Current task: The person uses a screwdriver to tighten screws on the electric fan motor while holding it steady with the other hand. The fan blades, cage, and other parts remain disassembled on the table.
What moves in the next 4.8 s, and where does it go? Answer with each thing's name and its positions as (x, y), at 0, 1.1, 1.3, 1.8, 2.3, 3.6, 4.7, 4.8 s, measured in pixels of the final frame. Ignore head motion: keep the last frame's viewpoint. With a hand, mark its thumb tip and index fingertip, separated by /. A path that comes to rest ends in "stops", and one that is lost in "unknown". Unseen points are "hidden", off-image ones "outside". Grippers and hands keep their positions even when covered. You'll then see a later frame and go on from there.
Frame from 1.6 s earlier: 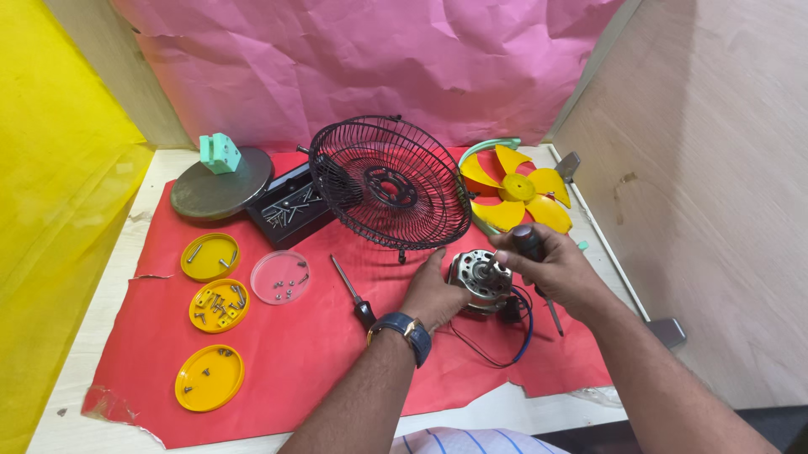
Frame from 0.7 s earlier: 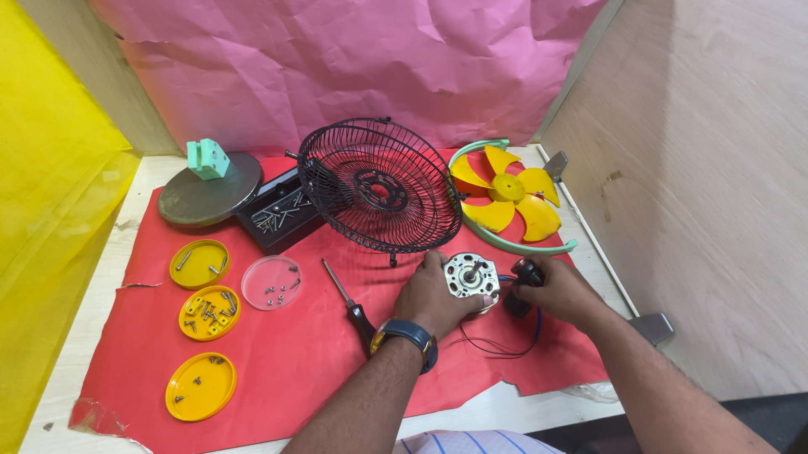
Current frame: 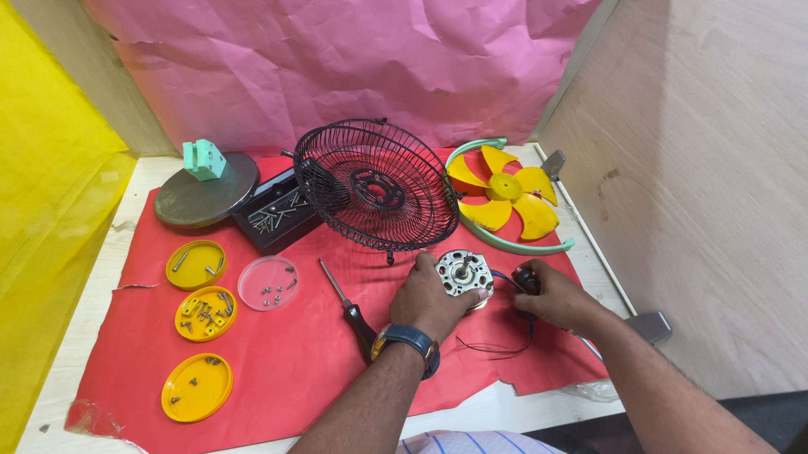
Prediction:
black-handled screwdriver with silver cap: (528, 280) (537, 255) (558, 244) (546, 229) (538, 227) (533, 237) stops
left hand: (486, 298)/(431, 264) (477, 304)/(438, 244) (480, 311)/(437, 242) (472, 307)/(423, 259) (464, 316)/(435, 258) (465, 307)/(428, 242) stops
right hand: (515, 303)/(519, 277) (519, 266)/(530, 247) (536, 242)/(539, 229) (559, 205)/(560, 187) (554, 208)/(558, 184) (553, 218)/(558, 196) (547, 221)/(553, 197) (545, 222)/(552, 197)

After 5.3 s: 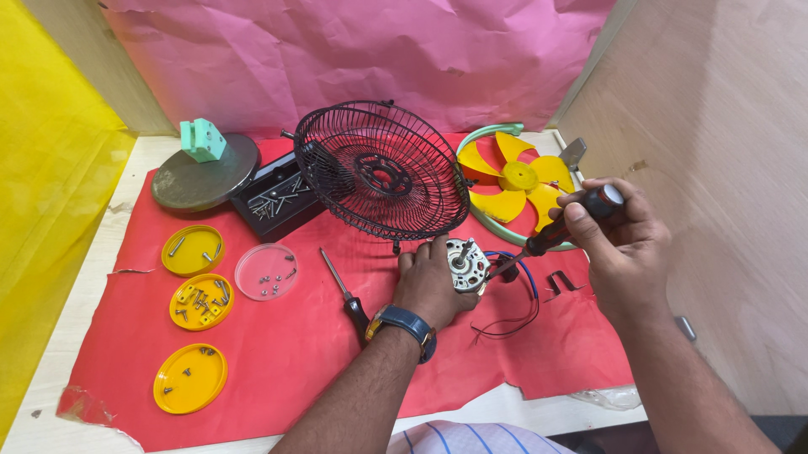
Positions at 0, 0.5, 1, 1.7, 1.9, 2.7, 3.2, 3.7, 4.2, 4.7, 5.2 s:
black-handled screwdriver with silver cap: (555, 231) (565, 229) (562, 232) (549, 235) (535, 233) (539, 228) (536, 238) (533, 231) (531, 232) (524, 236) (533, 240)
right hand: (578, 212)/(585, 188) (597, 205)/(605, 185) (589, 209)/(598, 187) (566, 217)/(576, 190) (545, 219)/(552, 187) (569, 209)/(578, 174) (547, 205)/(572, 198) (565, 202)/(565, 175) (544, 206)/(561, 180) (524, 207)/(543, 190) (543, 201)/(554, 188)

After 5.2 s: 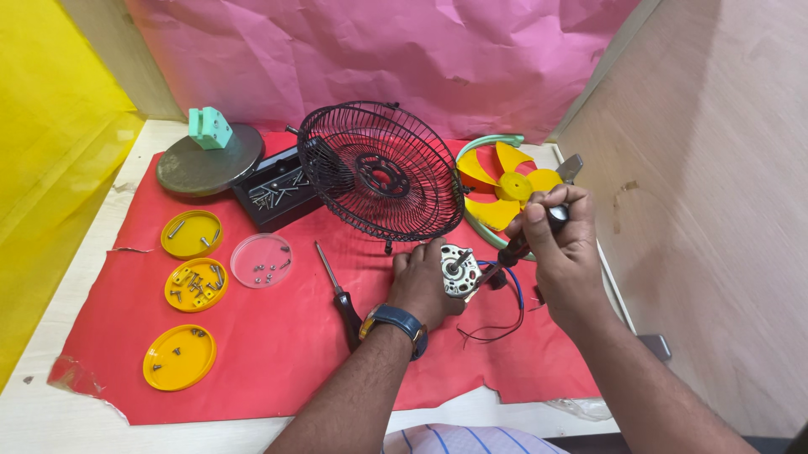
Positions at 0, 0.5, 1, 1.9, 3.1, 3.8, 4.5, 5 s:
right hand: (532, 207)/(543, 196) (542, 217)/(543, 202) (536, 198)/(558, 189) (542, 216)/(555, 204) (541, 212)/(557, 194) (550, 215)/(570, 197) (533, 212)/(570, 203) (538, 212)/(546, 223)

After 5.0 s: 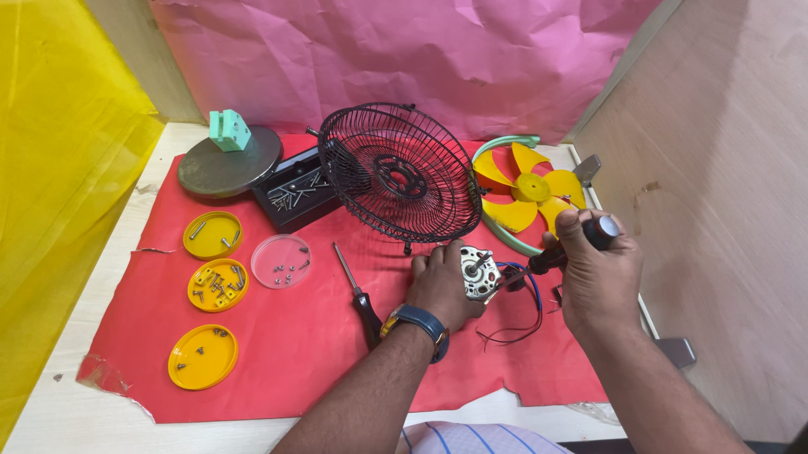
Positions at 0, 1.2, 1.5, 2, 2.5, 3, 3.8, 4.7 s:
black-handled screwdriver with silver cap: (555, 255) (533, 247) (538, 231) (537, 237) (539, 242) (532, 228) (541, 237) (538, 231)
right hand: (567, 214)/(573, 225) (544, 211)/(570, 202) (569, 218)/(578, 189) (550, 211)/(577, 184) (550, 200)/(577, 197) (569, 203)/(559, 181) (563, 200)/(587, 192) (575, 200)/(577, 184)

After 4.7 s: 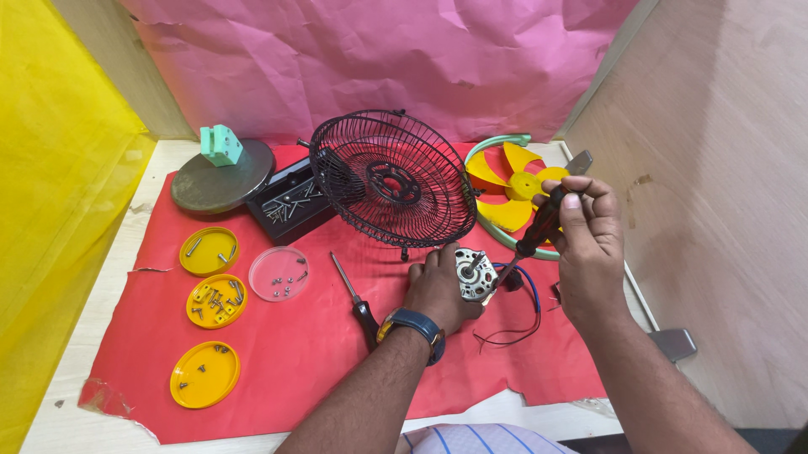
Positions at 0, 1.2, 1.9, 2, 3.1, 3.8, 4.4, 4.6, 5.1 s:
black-handled screwdriver with silver cap: (535, 233) (540, 234) (532, 233) (531, 232) (547, 248) (522, 243) (534, 242) (535, 234) (585, 235)
right hand: (570, 201)/(571, 186) (561, 207)/(576, 185) (557, 204)/(561, 182) (571, 206)/(570, 179) (568, 214)/(592, 203) (531, 213)/(537, 201) (544, 210)/(572, 198) (561, 206)/(565, 180) (642, 190)/(641, 176)

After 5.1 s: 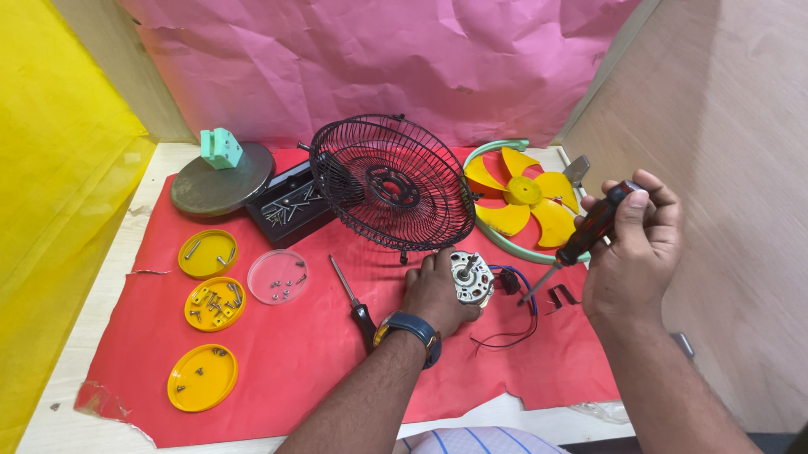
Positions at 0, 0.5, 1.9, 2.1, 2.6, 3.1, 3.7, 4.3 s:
black-handled screwdriver with silver cap: (582, 238) (558, 237) (558, 240) (554, 239) (552, 241) (540, 244) (537, 243) (538, 236)
right hand: (638, 193)/(637, 179) (593, 204)/(605, 180) (588, 211)/(606, 192) (584, 211)/(603, 191) (580, 213)/(596, 194) (568, 212)/(569, 198) (564, 201)/(557, 196) (572, 212)/(579, 181)

